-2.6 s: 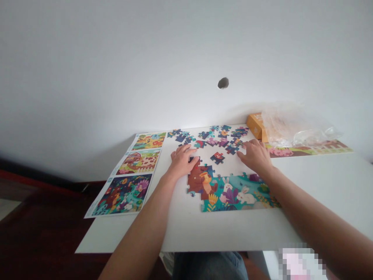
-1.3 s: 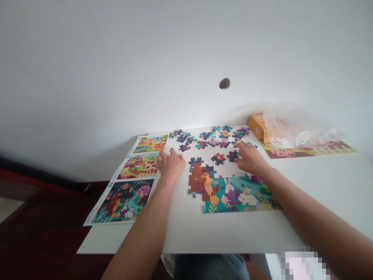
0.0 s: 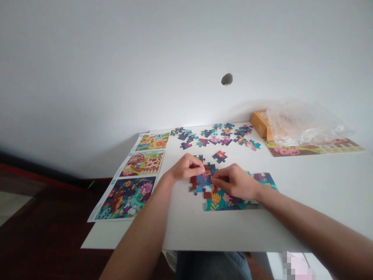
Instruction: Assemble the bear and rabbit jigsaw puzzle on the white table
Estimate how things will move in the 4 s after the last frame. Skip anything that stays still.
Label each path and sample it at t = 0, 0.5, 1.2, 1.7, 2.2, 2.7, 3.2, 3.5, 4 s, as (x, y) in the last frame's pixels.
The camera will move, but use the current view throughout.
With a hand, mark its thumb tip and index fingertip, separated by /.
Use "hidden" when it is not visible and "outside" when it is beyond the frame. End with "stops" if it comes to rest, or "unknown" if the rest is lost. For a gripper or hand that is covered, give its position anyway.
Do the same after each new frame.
blue puzzle piece with red streak: (203, 180) (195, 197) (196, 202) (205, 180) (213, 163) (210, 164) (203, 161) (187, 170) (186, 173)
left hand: (205, 172)/(201, 178) (199, 185)/(194, 191) (197, 195)/(192, 194) (204, 176)/(202, 178) (190, 148)/(191, 153) (207, 164)/(203, 169) (198, 159)/(194, 162) (187, 164)/(182, 167) (182, 166)/(180, 170)
right hand: (214, 181)/(217, 190) (217, 181)/(216, 187) (218, 184)/(212, 184) (213, 187)/(214, 187) (220, 166)/(224, 173) (219, 165)/(224, 174) (222, 162)/(223, 169) stops

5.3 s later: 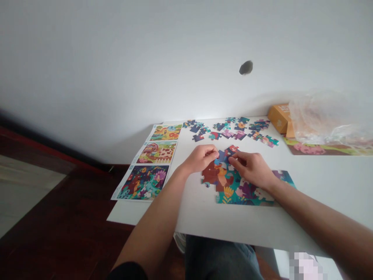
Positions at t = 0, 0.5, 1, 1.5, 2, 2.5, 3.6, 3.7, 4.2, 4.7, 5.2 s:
blue puzzle piece with red streak: (221, 157) (224, 159) (188, 139) (193, 145) hidden hidden hidden hidden hidden hidden hidden
navy puzzle piece with red animal face: (233, 149) (233, 149) (233, 151) (233, 150) (234, 151) (234, 152) (237, 151) (237, 151) (242, 149) (248, 147) (251, 145)
left hand: (219, 154)/(214, 160) (225, 158)/(220, 161) (190, 138)/(190, 139) (189, 145)/(192, 141) (200, 146)/(201, 138) (203, 144)/(201, 135) (210, 147)/(211, 141) (211, 150)/(214, 143) (215, 155)/(217, 151) (208, 149)/(214, 148) (213, 153)/(216, 151)
right hand: (231, 159)/(237, 167) (231, 161)/(239, 168) (242, 154)/(240, 155) (239, 155)/(239, 148) (239, 157)/(238, 152) (240, 157)/(238, 153) (240, 150)/(244, 145) (239, 150)/(242, 143) (237, 156)/(233, 149) (245, 153)/(237, 148) (251, 174)/(255, 168)

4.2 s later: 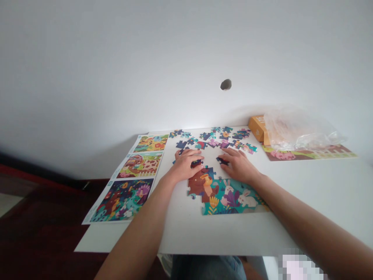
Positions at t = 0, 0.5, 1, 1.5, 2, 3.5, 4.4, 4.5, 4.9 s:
assembled bear and rabbit puzzle section: (230, 194) (230, 194) (230, 195) (227, 206) stops
navy puzzle piece with red animal face: (223, 159) (228, 158) (227, 158) (227, 158) (227, 158) (227, 158) (227, 158) (213, 158) (212, 157)
teal and pink puzzle piece: (250, 148) (250, 148) (250, 148) (250, 148) hidden (240, 153) (233, 155) (233, 154) (231, 157)
left hand: (202, 165)/(204, 161) (194, 159)/(200, 158) (199, 163)/(202, 161) (200, 163)/(203, 162) (200, 163)/(204, 162) (203, 169)/(208, 165) (210, 178)/(217, 171) (209, 176)/(215, 169) (208, 173)/(213, 166)
right hand: (222, 165)/(218, 158) (230, 162)/(223, 157) (235, 182)/(239, 176) (233, 191)/(237, 186) (240, 154)/(238, 150) (236, 153)/(239, 144) (230, 157)/(230, 148) (230, 156)/(232, 147) (231, 154)/(232, 149)

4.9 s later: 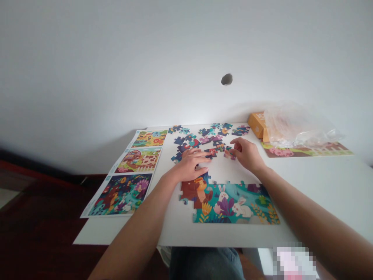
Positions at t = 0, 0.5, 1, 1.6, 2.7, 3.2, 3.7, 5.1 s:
teal and pink puzzle piece: (230, 153) (223, 161) (229, 156) hidden hidden (254, 159) stops
dark puzzle piece with orange flower: (220, 146) (220, 146) (220, 146) (228, 145) hidden (245, 144) stops
left hand: (207, 169)/(211, 162) (206, 168)/(211, 160) (205, 167)/(209, 159) (206, 169)/(212, 161) (187, 155)/(196, 150) (188, 153)/(196, 151) (190, 154)/(194, 148) (175, 145)/(177, 144)
right hand: (230, 150)/(231, 145) (223, 154)/(225, 151) (233, 151)/(230, 149) (226, 154)/(224, 149) (231, 151)/(230, 152) (223, 158)/(220, 153) (224, 158)/(220, 153) (224, 191)/(212, 163)

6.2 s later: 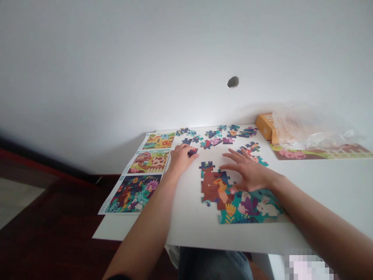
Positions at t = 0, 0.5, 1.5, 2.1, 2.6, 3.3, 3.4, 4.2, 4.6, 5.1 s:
navy puzzle piece with red animal face: hidden (248, 149) (238, 150) (239, 154) (229, 161) (219, 167) (218, 170) (199, 171) (197, 178) (198, 177)
left hand: (196, 155)/(196, 151) (191, 156)/(199, 160) (196, 160)/(200, 155) (197, 156)/(199, 148) (194, 151)/(198, 145) (217, 166)/(220, 164) (214, 163)/(216, 163) (198, 167)/(196, 169) (196, 175)/(193, 175) (197, 174)/(194, 174)
right hand: (231, 192)/(221, 168) (233, 193)/(220, 169) (245, 154)/(235, 152) (238, 157)/(237, 152) (231, 158)/(231, 150) (221, 170)/(220, 164) (221, 173)/(218, 159) (225, 176)/(224, 153) (230, 185)/(224, 157) (240, 190)/(229, 159)

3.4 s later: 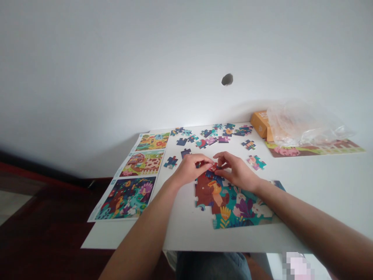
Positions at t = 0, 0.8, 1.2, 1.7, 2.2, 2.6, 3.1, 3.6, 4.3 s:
assembled bear and rabbit puzzle section: (242, 202) (242, 202) (242, 199) (244, 195) stops
navy puzzle piece with red animal face: (213, 170) (194, 172) (192, 179) (194, 178) (193, 180) (193, 178) (192, 173) (192, 173) (193, 176)
left hand: (209, 162)/(212, 163) (194, 167)/(191, 169) (191, 175)/(189, 176) (193, 174)/(190, 174) (196, 177)/(190, 175) (196, 173)/(190, 173) (197, 181)/(194, 171) (198, 180)/(197, 172) (197, 172)/(192, 172)
right hand: (217, 172)/(214, 159) (222, 176)/(220, 152) (226, 185)/(220, 156) (237, 189)/(225, 158) stops

